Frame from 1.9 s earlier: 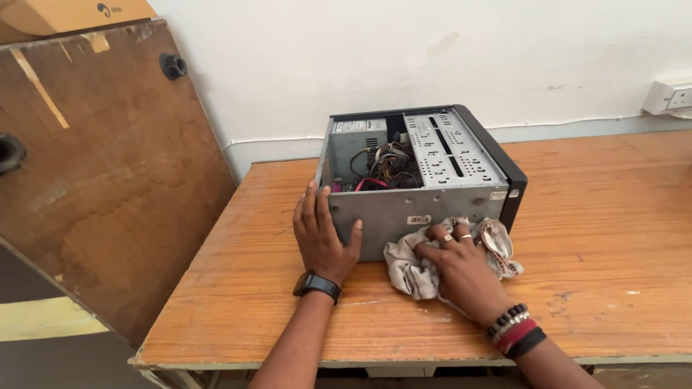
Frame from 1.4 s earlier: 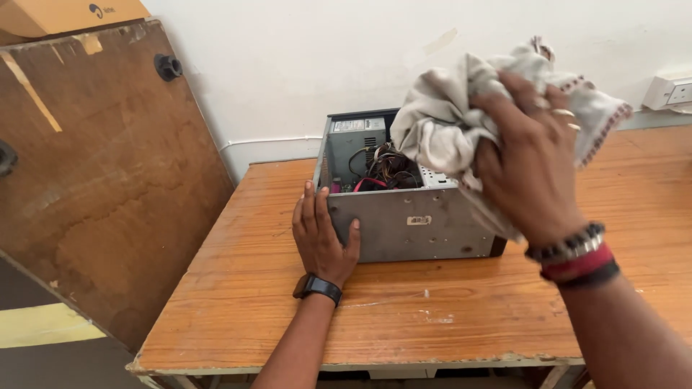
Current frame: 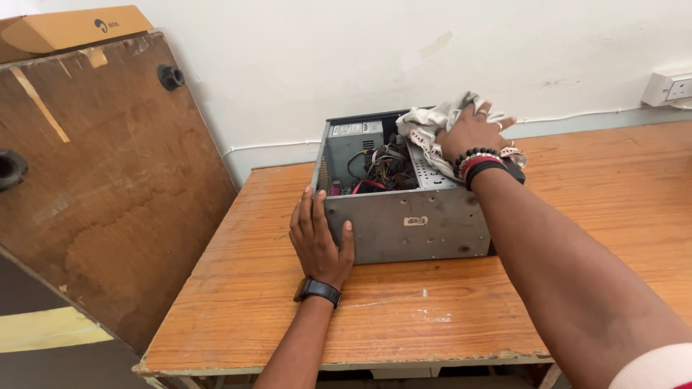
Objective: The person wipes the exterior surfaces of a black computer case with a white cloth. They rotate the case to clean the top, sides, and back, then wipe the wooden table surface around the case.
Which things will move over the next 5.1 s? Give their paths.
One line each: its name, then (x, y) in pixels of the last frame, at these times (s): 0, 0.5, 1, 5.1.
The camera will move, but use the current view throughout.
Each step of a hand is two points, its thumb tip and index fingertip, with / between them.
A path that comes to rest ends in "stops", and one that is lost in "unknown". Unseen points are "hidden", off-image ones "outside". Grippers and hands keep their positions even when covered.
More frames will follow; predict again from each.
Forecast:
white cleaning cloth: (446, 134) (438, 150) (436, 164) (334, 188)
left hand: (346, 221)/(321, 192) (345, 220)/(322, 192) (348, 221)/(320, 192) outside
right hand: (437, 130)/(471, 100) (435, 157)/(457, 139) (453, 173)/(454, 155) (338, 204)/(342, 179)

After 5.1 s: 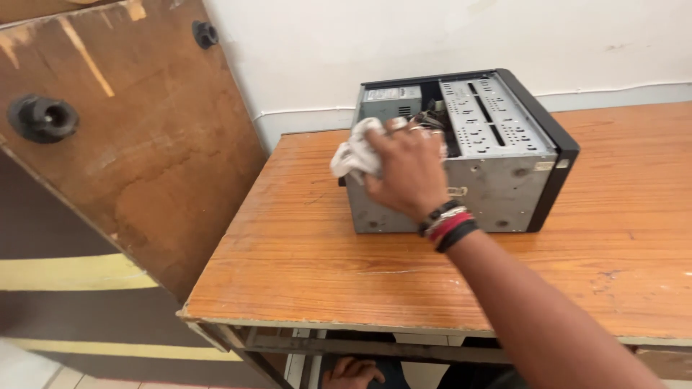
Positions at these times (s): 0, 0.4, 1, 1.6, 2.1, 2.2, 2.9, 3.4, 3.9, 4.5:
white cleaning cloth: (368, 151) (371, 152) (384, 222) (467, 230) (546, 169) (535, 151) (485, 117) (487, 114) (494, 123) (485, 112)
left hand: (375, 386)/(376, 384) (368, 360)/(359, 366) (363, 187)/(360, 185) (359, 133)/(353, 143) (381, 138)/(352, 141) stops
right hand: (371, 168)/(376, 141) (388, 194)/(355, 172) (394, 256)/(369, 236) (479, 267)/(473, 236) (564, 181)/(566, 137) (555, 151)/(558, 111) (478, 102)/(504, 112) (476, 125)/(506, 102) (496, 129)/(518, 133) (481, 115)/(504, 94)

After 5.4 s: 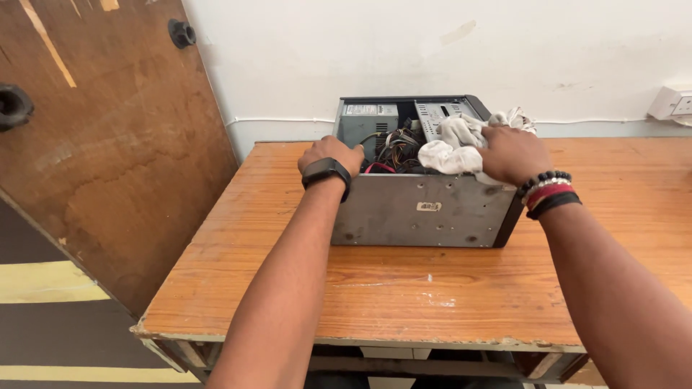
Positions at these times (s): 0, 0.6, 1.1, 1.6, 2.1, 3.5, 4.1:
white cleaning cloth: (467, 143) (450, 148) (439, 139) (430, 141) (426, 132) (381, 175) (486, 182)
left hand: (360, 148)/(334, 155) (360, 155)/(331, 154) (361, 151)/(332, 155) (361, 153)/(331, 156) (358, 150)/(331, 158) (344, 151)/(331, 159) (360, 151)/(333, 158)
right hand: (469, 148)/(483, 135) (447, 149)/(457, 143) (433, 143)/(449, 127) (433, 144)/(441, 121) (414, 144)/(425, 109) (384, 211)/(395, 168) (472, 212)/(487, 176)

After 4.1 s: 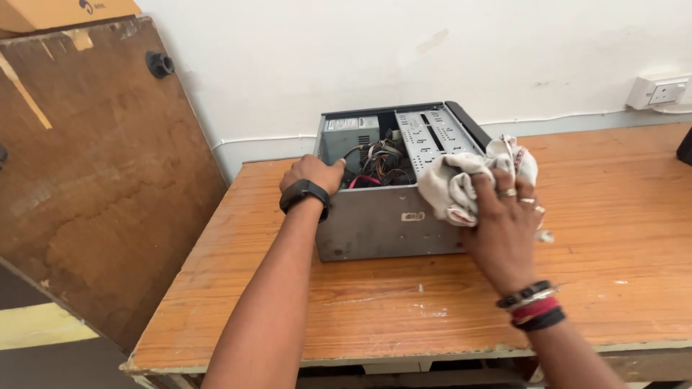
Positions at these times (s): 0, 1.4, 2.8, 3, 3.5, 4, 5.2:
white cleaning cloth: (470, 184) (500, 235) (493, 207) (489, 204) (488, 186) (482, 189) (484, 232)
right hand: (459, 215)/(470, 178) (491, 241)/(519, 212) (491, 224)/(515, 165) (486, 195)/(493, 175) (466, 156)/(484, 163) (467, 163)/(478, 154) (482, 242)/(513, 199)

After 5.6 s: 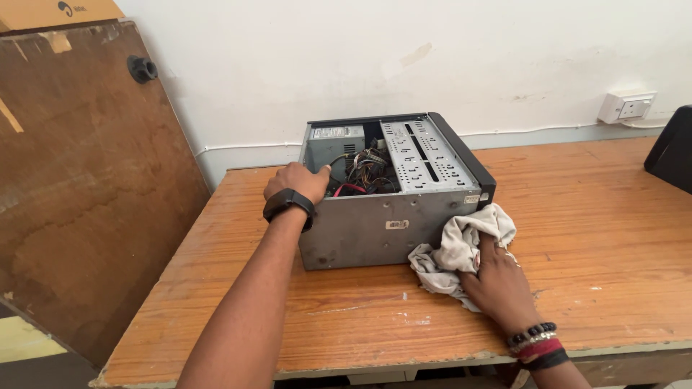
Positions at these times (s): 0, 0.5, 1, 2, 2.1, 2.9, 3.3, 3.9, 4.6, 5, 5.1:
white cleaning cloth: (462, 251) (466, 258) (458, 263) (333, 291) (352, 286) (441, 219) (409, 217) (367, 251) (421, 235) (381, 253) (382, 249)
right hand: (464, 270)/(488, 226) (461, 287)/(480, 251) (448, 287)/(470, 265) (333, 312)/(343, 269) (359, 303)/(369, 264) (435, 235)/(483, 200) (376, 258)/(395, 203) (380, 288)/(365, 267) (400, 238)/(446, 199) (374, 288)/(359, 261) (373, 285)/(366, 254)

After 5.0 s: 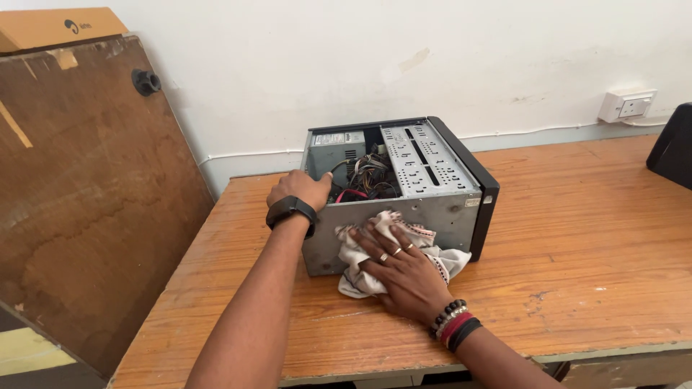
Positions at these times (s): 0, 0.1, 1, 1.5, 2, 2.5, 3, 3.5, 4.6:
white cleaning cloth: (384, 256) (385, 252) (424, 234) (423, 237) (425, 235) (397, 243) (384, 252) (383, 252) (360, 260)
right hand: (378, 291)/(362, 264) (376, 288)/(368, 257) (403, 240)/(460, 207) (400, 244)/(452, 206) (403, 240)/(457, 205) (376, 267)/(397, 213) (372, 290)/(371, 253) (375, 286)/(368, 240) (354, 292)/(351, 255)

